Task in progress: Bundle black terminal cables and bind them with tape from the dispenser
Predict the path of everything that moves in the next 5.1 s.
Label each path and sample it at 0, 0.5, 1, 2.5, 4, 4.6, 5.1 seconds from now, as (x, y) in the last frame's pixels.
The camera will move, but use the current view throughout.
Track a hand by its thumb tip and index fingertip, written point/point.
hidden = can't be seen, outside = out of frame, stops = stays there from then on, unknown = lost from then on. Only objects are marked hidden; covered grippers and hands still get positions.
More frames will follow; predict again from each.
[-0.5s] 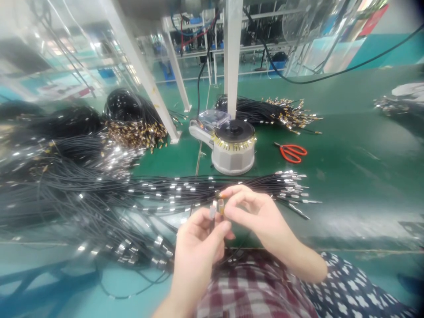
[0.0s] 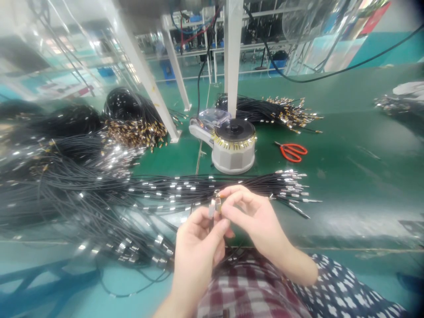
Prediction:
small bunch of black terminal cables: (215, 213) (215, 214) (213, 210) (209, 212) (205, 209) (209, 213) (207, 205)
piece of yellow tape: (221, 207) (221, 207) (218, 202) (213, 204) (211, 203) hidden hidden
piece of yellow tape: hidden hidden hidden hidden (211, 188) (225, 175) (236, 166)
left hand: (229, 216)/(219, 224) (230, 216)/(218, 223) (220, 207)/(221, 221) (221, 212)/(218, 213) (218, 206)/(211, 215) (222, 208)/(222, 217) (219, 206)/(223, 211)
right hand: (223, 208)/(226, 216) (223, 208)/(227, 215) (221, 208)/(225, 216) (218, 206)/(221, 215) (221, 198)/(214, 199) (213, 212)/(218, 210) (243, 175)/(239, 172)

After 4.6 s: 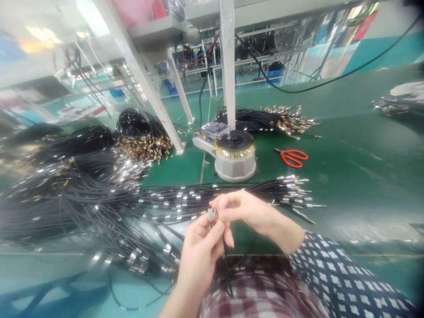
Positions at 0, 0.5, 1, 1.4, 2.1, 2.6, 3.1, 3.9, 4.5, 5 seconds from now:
piece of yellow tape: (227, 184) (237, 174) (225, 197) (223, 192) (224, 212) (224, 213) (226, 213) (229, 213) (229, 213) (225, 214)
left hand: (225, 215)/(226, 223) (223, 213)/(227, 217) (216, 215)/(223, 221) (225, 215)/(224, 224) (225, 218)/(222, 219) (224, 219)/(221, 220) (223, 215)/(222, 215) (224, 214)/(223, 219) (227, 216)/(223, 207) (229, 221)/(222, 211)
right hand: (217, 218)/(222, 216) (243, 183)/(240, 180) (224, 205)/(227, 212) (229, 200)/(227, 198) (225, 212)/(236, 202) (226, 214)/(238, 208) (229, 212)/(238, 209) (233, 212)/(243, 218) (231, 212)/(245, 210) (228, 214)/(244, 212)

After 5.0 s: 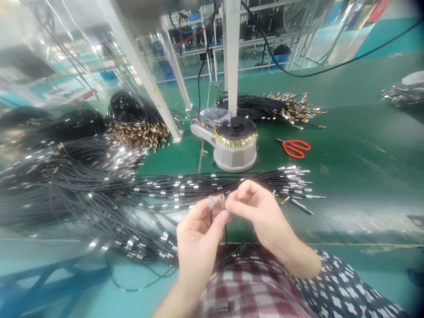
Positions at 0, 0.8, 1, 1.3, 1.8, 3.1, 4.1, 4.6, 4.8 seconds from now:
piece of yellow tape: hidden hidden hidden hidden hidden hidden hidden (243, 144) (228, 194)
left hand: (227, 211)/(220, 201) (227, 211)/(220, 201) (223, 207)/(220, 202) (218, 201)/(217, 205) (217, 201)/(218, 205) (227, 209)/(224, 219) (224, 208)/(227, 211) (222, 205)/(219, 201) (223, 207)/(217, 197)
right hand: (227, 204)/(243, 203) (226, 202)/(243, 205) (224, 202)/(242, 205) (224, 201)/(237, 200) (226, 200)/(239, 200) (221, 204)/(236, 197) (261, 123)/(261, 129) (243, 148)/(247, 154) (228, 194)/(233, 202)

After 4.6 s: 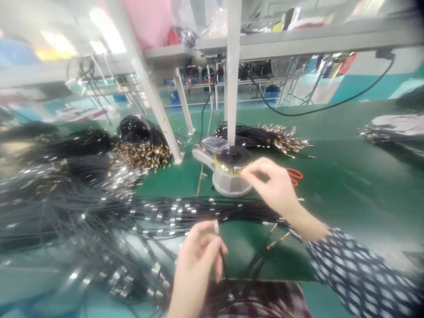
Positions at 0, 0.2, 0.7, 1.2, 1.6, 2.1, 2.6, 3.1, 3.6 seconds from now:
small bunch of black terminal cables: (217, 235) (216, 233) (220, 239) (220, 240) (219, 245) (219, 243) (219, 243) (219, 239) (219, 244)
piece of yellow tape: (240, 173) (226, 222) (222, 235) (221, 236) (219, 236) (219, 233) (219, 238) (220, 236) hidden
left hand: (220, 234)/(217, 229) (221, 236)/(215, 224) (221, 243)/(219, 228) (222, 243)/(221, 230) (219, 233)/(218, 237) (219, 232)/(218, 235) (225, 243)/(217, 251) (225, 238)/(225, 250) (229, 246)/(227, 254)
right hand: (241, 178)/(244, 183) (227, 222)/(231, 231) (223, 235)/(230, 246) (223, 235)/(230, 247) (221, 235)/(225, 247) (222, 233)/(228, 247) (224, 235)/(227, 249) (219, 235)/(226, 243) (219, 240)/(223, 244)

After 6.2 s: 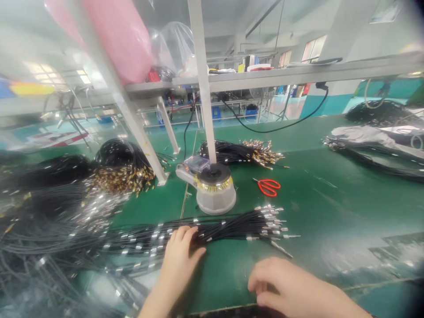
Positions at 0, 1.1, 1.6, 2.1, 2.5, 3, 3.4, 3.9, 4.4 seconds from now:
bundle of black terminal cables: (199, 232) (210, 236) (218, 244) (208, 252) (203, 259) (197, 258) (199, 256) (199, 256) (198, 252)
left hand: (200, 242)/(200, 231) (179, 270)/(185, 256) (210, 238)/(219, 232) (204, 233)/(214, 244) (183, 219)/(194, 229) (189, 236)/(193, 231) (185, 229)/(194, 225) (183, 231)/(188, 226) (172, 233)/(179, 239)
right hand: (266, 302)/(256, 301) (219, 235)/(215, 218) (192, 278)/(197, 283) (195, 295)/(196, 302) (198, 310)/outside (201, 287)/(198, 293) (196, 289)/(187, 281) (196, 269)/(186, 273) (201, 254)/(201, 265)

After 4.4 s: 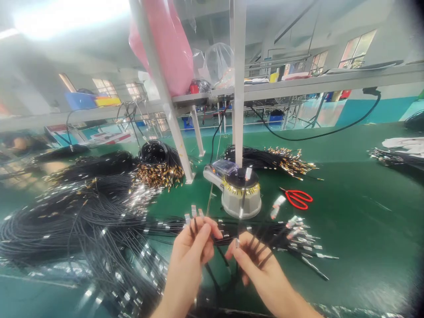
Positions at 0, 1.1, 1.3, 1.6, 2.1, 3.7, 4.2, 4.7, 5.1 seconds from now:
bundle of black terminal cables: (231, 246) (227, 252) (219, 248) (206, 257) (208, 257) (217, 250) (218, 251) stops
left hand: (210, 223)/(215, 231) (244, 255)/(243, 251) (232, 237)/(232, 246) (220, 240)/(224, 272) (219, 233)/(221, 249) (237, 250)/(235, 256) unknown
right hand: (233, 248)/(231, 259) (221, 296)/(223, 315) (213, 302)/(210, 247) outside/(190, 306) outside/(207, 314) (265, 183)/(264, 187) (258, 183)/(259, 187) (257, 182)/(260, 184) (261, 182)/(263, 177)

